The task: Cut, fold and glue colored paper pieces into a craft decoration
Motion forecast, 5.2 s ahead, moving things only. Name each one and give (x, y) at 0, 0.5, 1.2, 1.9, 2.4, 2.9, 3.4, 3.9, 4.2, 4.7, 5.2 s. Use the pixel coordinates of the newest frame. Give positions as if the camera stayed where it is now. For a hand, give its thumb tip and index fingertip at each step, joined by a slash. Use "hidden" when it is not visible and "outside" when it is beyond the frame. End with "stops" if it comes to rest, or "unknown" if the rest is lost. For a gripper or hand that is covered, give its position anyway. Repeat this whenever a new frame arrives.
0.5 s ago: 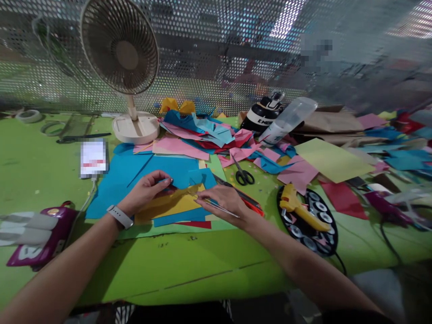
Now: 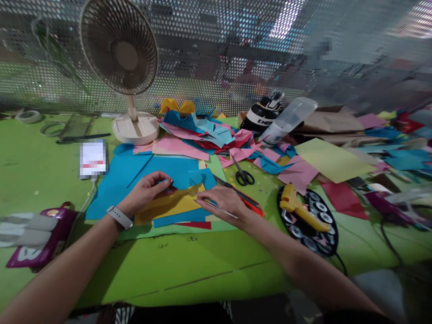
thin metal craft tool: (219, 208) (218, 208) (220, 203) (222, 198) (221, 197) (223, 190) (220, 191) (221, 196) (220, 199) (220, 197) (224, 194)
right hand: (200, 201)/(197, 199) (202, 200)/(197, 200) (199, 198)/(194, 196) (201, 194)/(195, 191) (199, 193)/(196, 190) (201, 188)/(199, 184) (198, 192)/(198, 188) (198, 195)/(196, 189) (199, 196)/(194, 192) (200, 194)/(194, 192) (202, 190)/(198, 189)

